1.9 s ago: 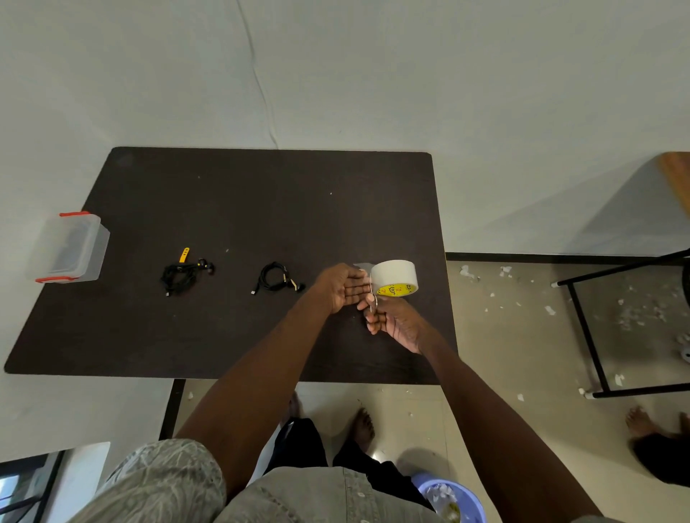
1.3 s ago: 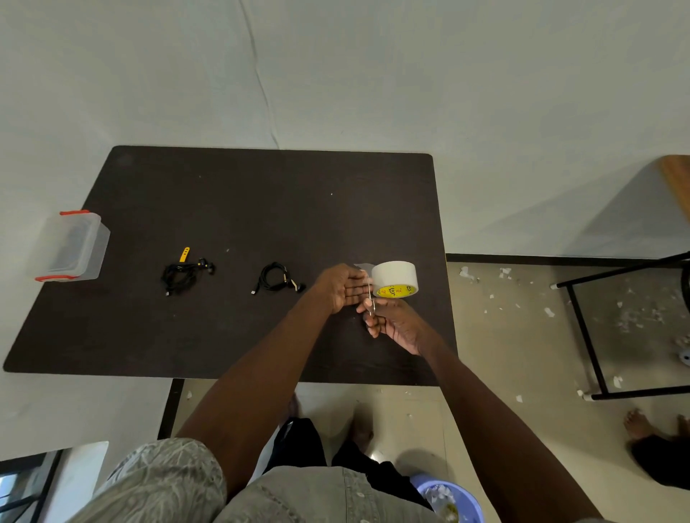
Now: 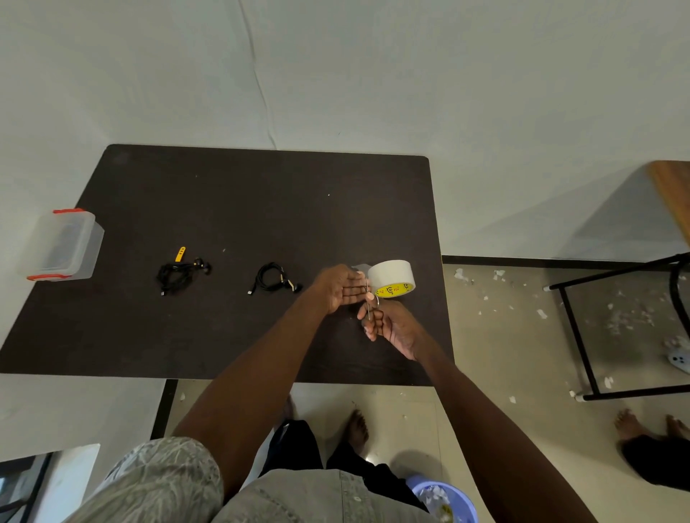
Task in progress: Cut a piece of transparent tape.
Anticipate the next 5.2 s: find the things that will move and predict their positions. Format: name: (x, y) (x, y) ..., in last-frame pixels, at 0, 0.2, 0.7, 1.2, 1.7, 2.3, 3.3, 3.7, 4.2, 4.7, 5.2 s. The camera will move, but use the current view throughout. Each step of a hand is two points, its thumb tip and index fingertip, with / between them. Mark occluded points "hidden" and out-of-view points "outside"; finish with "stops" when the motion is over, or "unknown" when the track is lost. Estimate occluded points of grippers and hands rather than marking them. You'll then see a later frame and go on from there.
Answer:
small metal scissors: (372, 300) (372, 300) (371, 298) (373, 297) (370, 294) (371, 293) (374, 288) (373, 300) (375, 286) (374, 287) (380, 275)
right hand: (367, 298)/(358, 317) (365, 298)/(359, 316) (365, 296)/(360, 312) (365, 297)/(362, 312) (363, 295)/(359, 310) (364, 295)/(360, 307) (370, 280)/(364, 303) (366, 296)/(360, 317) (372, 280)/(369, 302) (369, 279)/(368, 297) (375, 269)/(370, 286)

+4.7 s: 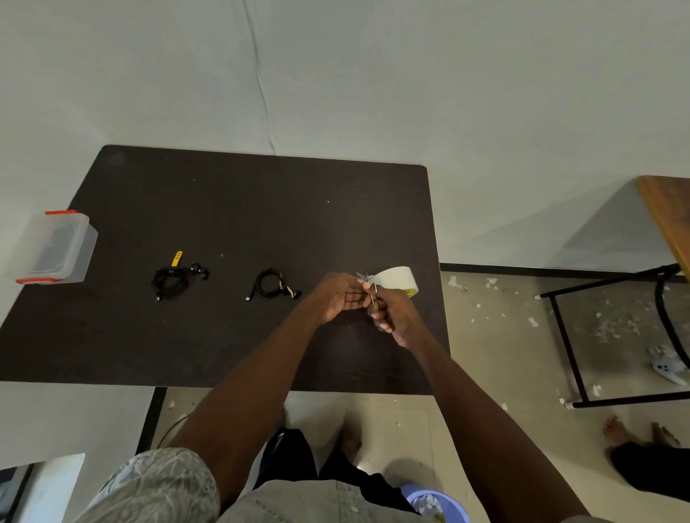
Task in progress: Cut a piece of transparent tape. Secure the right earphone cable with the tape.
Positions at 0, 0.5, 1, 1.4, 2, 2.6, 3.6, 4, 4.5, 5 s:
roll of transparent tape with yellow core: (395, 283) (393, 279) (390, 284) (390, 285) (392, 296) stops
small metal scissors: (372, 294) (379, 282) (381, 342) (381, 350) stops
small piece of transparent tape: hidden (358, 281) (356, 280) (356, 281) (342, 280) (332, 280) (253, 270) (220, 267) (261, 271) (261, 262)
left hand: (363, 287)/(368, 286) (360, 288)/(366, 288) (358, 289)/(365, 291) (359, 292)/(361, 290) (339, 290)/(346, 289) (322, 288)/(333, 291) (218, 294)/(222, 298) (193, 291)/(197, 292) (256, 274)/(247, 276) (258, 273)/(257, 271)
right hand: (367, 287)/(366, 304) (374, 276)/(368, 294) (379, 360)/(389, 348) (408, 295)/(419, 277) (409, 296)/(413, 299) (336, 278)/(337, 279) (255, 266)/(261, 269) (225, 270)/(224, 268) (262, 274)/(265, 268) (263, 263)/(266, 259)

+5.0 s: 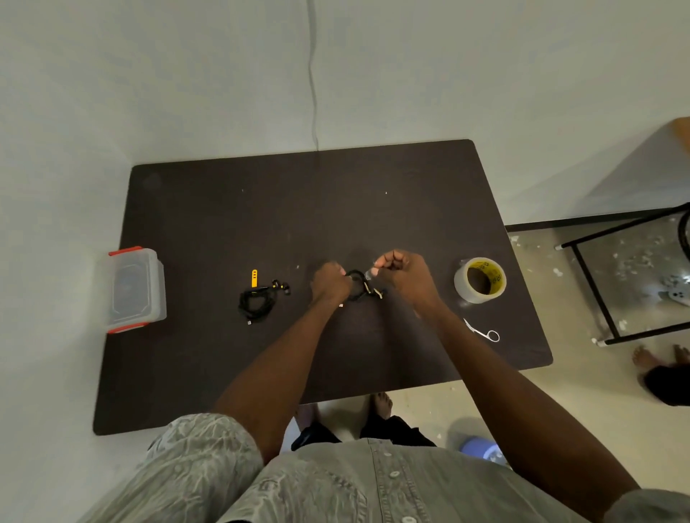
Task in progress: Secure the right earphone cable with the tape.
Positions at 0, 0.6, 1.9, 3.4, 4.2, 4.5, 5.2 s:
coiled black earphone cable: (358, 286) (346, 260) (337, 245) (342, 239) (332, 233) (326, 235) (333, 237)
small piece of transparent tape: (371, 273) (348, 252) (349, 222) (357, 219) (344, 212) (335, 208) (344, 206)
left hand: (348, 280)/(347, 279) (339, 246)/(342, 244) (338, 231)/(334, 228) (342, 220)/(348, 220) (331, 216)/(339, 207) (329, 215)/(336, 207) (335, 214)/(344, 208)
right hand: (373, 274)/(376, 269) (346, 254)/(355, 250) (344, 225)/(363, 197) (372, 211)/(374, 214) (358, 210)/(357, 205) (349, 219)/(343, 214) (356, 201)/(354, 208)

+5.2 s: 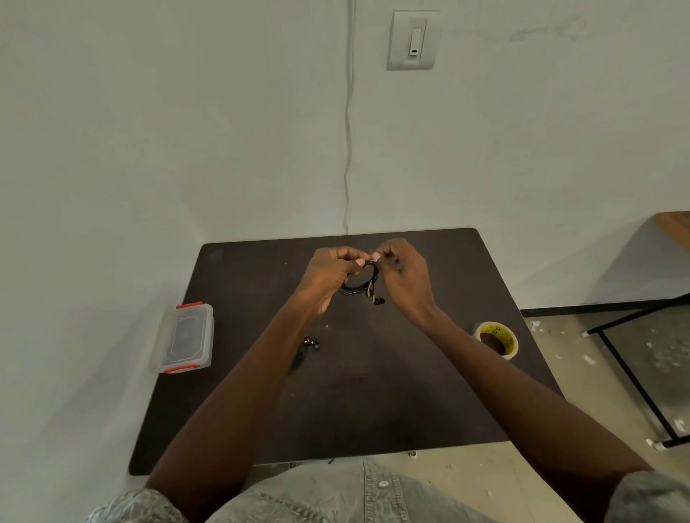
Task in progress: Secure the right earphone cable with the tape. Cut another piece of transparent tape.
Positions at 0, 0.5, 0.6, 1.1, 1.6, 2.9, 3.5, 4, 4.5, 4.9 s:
coiled black earphone cable: (360, 280) (357, 285) (357, 286) (355, 284) (359, 294) (400, 347) stops
small piece of transparent tape: (369, 259) (365, 263) (364, 263) (361, 267) (367, 274) hidden hidden hidden hidden hidden
left hand: (362, 265)/(369, 260) (355, 266)/(353, 257) (355, 266)/(350, 257) (360, 264)/(349, 254) (365, 270)/(350, 260) (377, 348)/(375, 350) (288, 362)/(292, 362) (361, 375)/(365, 374) (448, 360)/(454, 360) (457, 346)/(462, 348)
right hand: (378, 255)/(376, 260) (380, 268)/(377, 264) (372, 274)/(370, 266) (367, 268)/(363, 271) (367, 278)/(361, 285) (415, 333)/(412, 335) (358, 363)/(352, 357) (420, 372)/(416, 370) (519, 348)/(525, 352) (503, 344)/(506, 353)

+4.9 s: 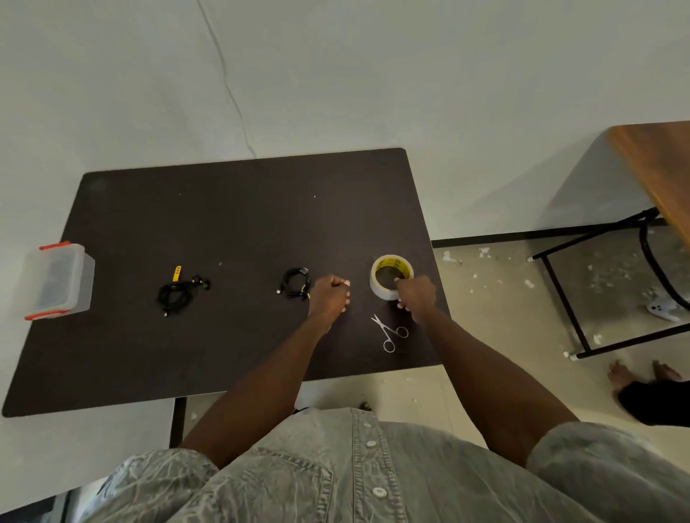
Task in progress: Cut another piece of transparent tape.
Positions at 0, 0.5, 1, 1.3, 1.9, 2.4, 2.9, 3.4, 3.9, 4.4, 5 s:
roll of transparent tape with yellow core: (391, 276) (375, 275) (372, 284) (371, 287) (375, 287) (380, 280) (382, 278) (382, 281) stops
small metal scissors: (388, 332) (388, 332) (388, 332) (388, 332) (388, 332) (388, 332) (388, 332) (388, 332) (394, 332) (385, 359) (389, 339)
left hand: (343, 284)/(348, 286) (335, 268)/(346, 278) (347, 286)/(348, 286) (347, 292)/(346, 292) (344, 291)/(346, 291) (350, 281)/(353, 283) (354, 285)/(356, 282) (353, 288)/(358, 287) (348, 290)/(352, 289) stops
right hand: (399, 280)/(405, 289) (390, 284)/(394, 276) (384, 292)/(392, 281) (385, 294)/(392, 282) (386, 295)/(396, 281) (388, 288)/(399, 275) (394, 288)/(403, 270) (380, 345)/(396, 328) (390, 341)/(402, 328) (394, 346)/(396, 333) (394, 345)/(402, 347)

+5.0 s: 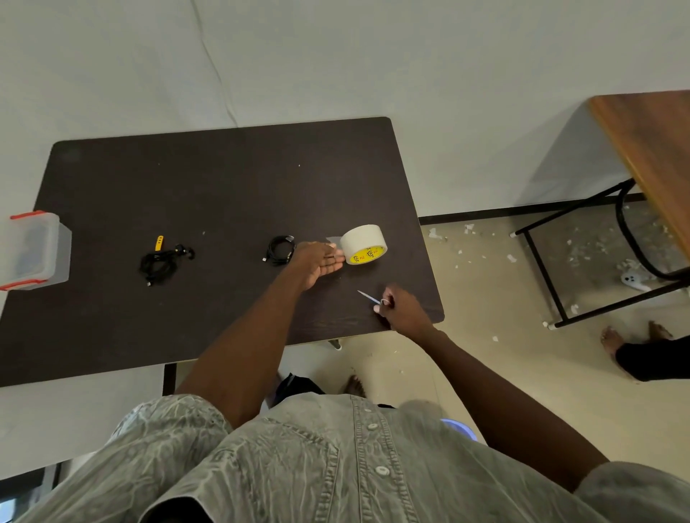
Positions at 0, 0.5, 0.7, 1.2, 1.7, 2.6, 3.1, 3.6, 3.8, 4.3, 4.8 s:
small metal scissors: (375, 301) (356, 275) (347, 276) (344, 279) (345, 274) (344, 267) (344, 265) (346, 266) (347, 270) (349, 273) (348, 268)
right hand: (380, 307)/(388, 308) (360, 284)/(352, 279) (343, 286)/(342, 284) (339, 282)/(333, 293) (341, 277)/(332, 284) (339, 269)/(334, 278) (338, 271)/(335, 279) (340, 272)/(339, 277) (340, 264)/(336, 281) (342, 271)/(340, 286) (340, 264)/(338, 279)

